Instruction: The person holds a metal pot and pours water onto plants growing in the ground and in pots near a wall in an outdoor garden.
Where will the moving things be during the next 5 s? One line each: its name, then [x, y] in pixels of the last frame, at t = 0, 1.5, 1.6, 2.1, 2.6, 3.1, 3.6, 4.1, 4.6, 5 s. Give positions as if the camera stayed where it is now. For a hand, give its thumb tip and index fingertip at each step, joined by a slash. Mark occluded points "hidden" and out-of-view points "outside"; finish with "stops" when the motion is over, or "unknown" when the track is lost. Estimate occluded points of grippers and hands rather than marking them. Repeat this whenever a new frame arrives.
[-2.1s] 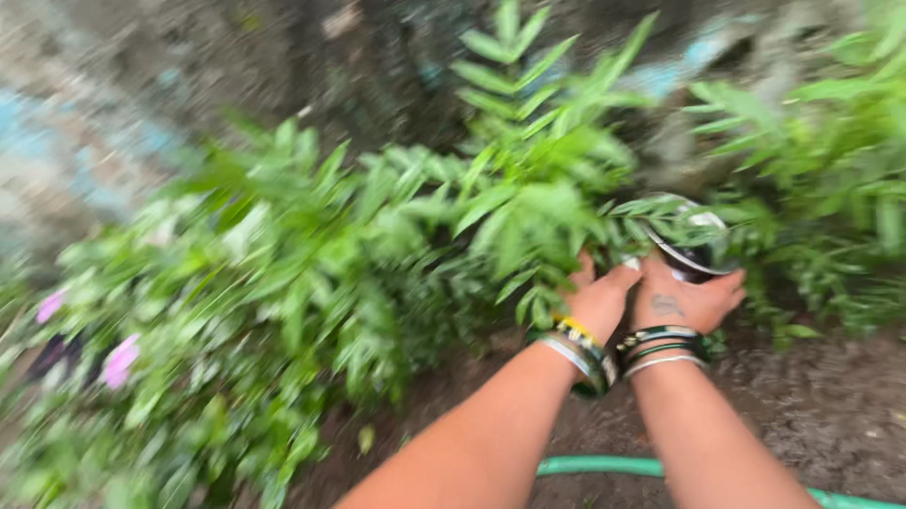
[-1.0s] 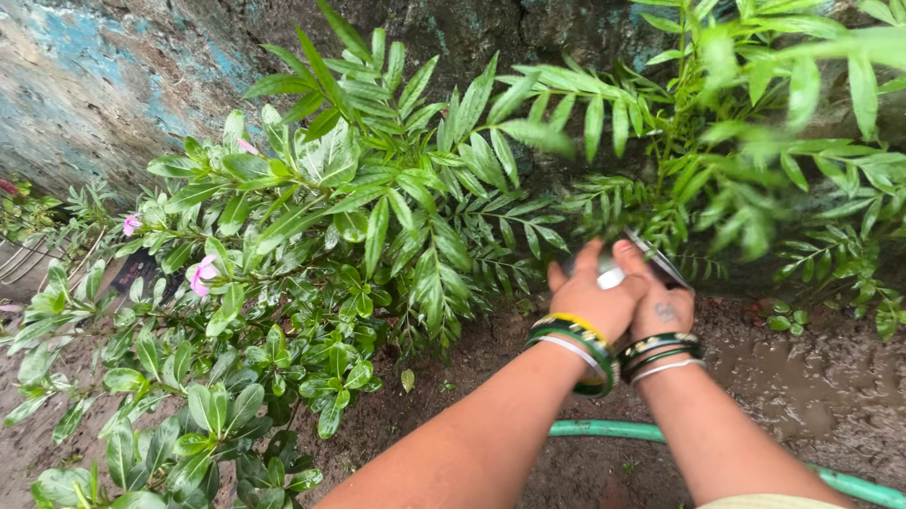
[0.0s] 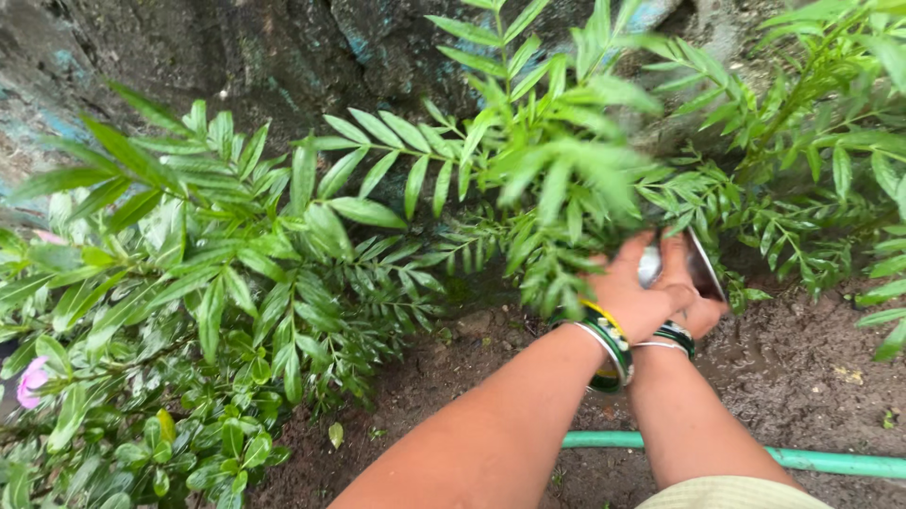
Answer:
stainless steel pot: [668, 269] [635, 227] [629, 232] [633, 225] [651, 216] [619, 238] [594, 387] [568, 311] [501, 316] [409, 282]
left hand: [693, 299]/[638, 228] [673, 237]/[595, 212] [666, 235]/[593, 211] [642, 212]/[594, 205] [681, 211]/[621, 187] [636, 269]/[564, 232] [563, 355]/[529, 356] [550, 311]/[516, 283] [479, 338]/[433, 315] [362, 329]/[357, 287]
right hand: [699, 240]/[682, 235] [627, 188]/[654, 188] [631, 182]/[651, 185] [632, 187]/[650, 213] [652, 178]/[628, 187] [604, 208]/[656, 188] [579, 339]/[576, 348] [564, 287]/[577, 264] [508, 290]/[518, 273] [465, 247]/[465, 236]

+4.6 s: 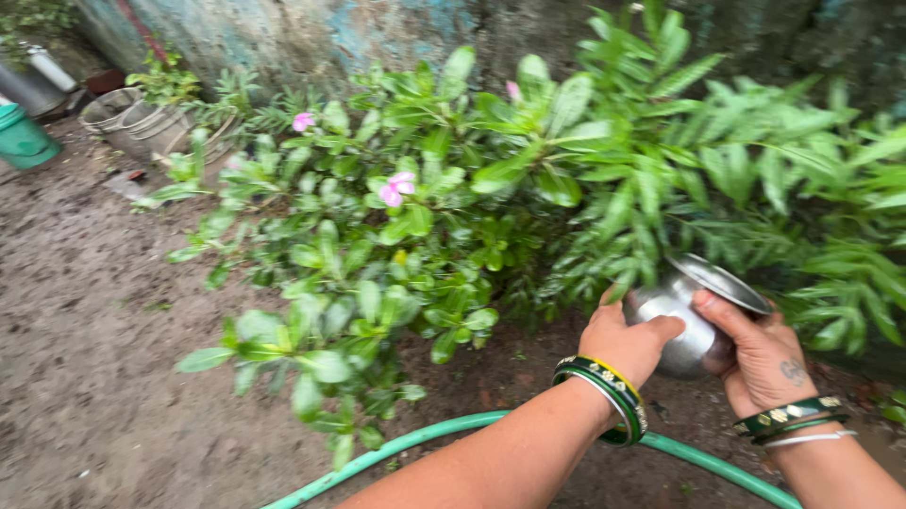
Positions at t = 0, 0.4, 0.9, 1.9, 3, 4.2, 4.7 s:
stainless steel pot: [688, 320] [675, 244] [697, 114] [682, 58] [600, 213] [79, 178] outside
left hand: [677, 325]/[616, 287] [678, 258]/[604, 227] [700, 159]/[586, 109] [656, 118]/[586, 59] [548, 217]/[541, 211] outside/[31, 214] outside
right hand: [703, 301]/[713, 291] [742, 239]/[743, 230] [777, 91]/[722, 93] [758, 8]/[697, 28] [598, 214]/[684, 130] [176, 199]/[202, 193] outside/[12, 18]

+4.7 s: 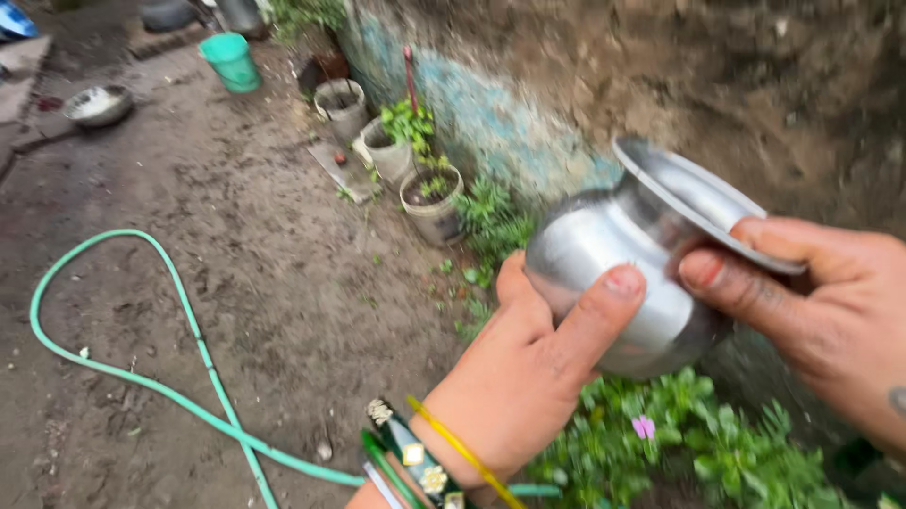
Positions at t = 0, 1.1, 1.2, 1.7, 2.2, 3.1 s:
stainless steel pot: [646, 263] [431, 13] outside outside outside outside
left hand: [622, 288]/[594, 259] outside/[386, 17] outside outside outside outside
right hand: [699, 273]/[680, 262] [487, 52]/[494, 54] [464, 31]/[469, 36] outside outside outside

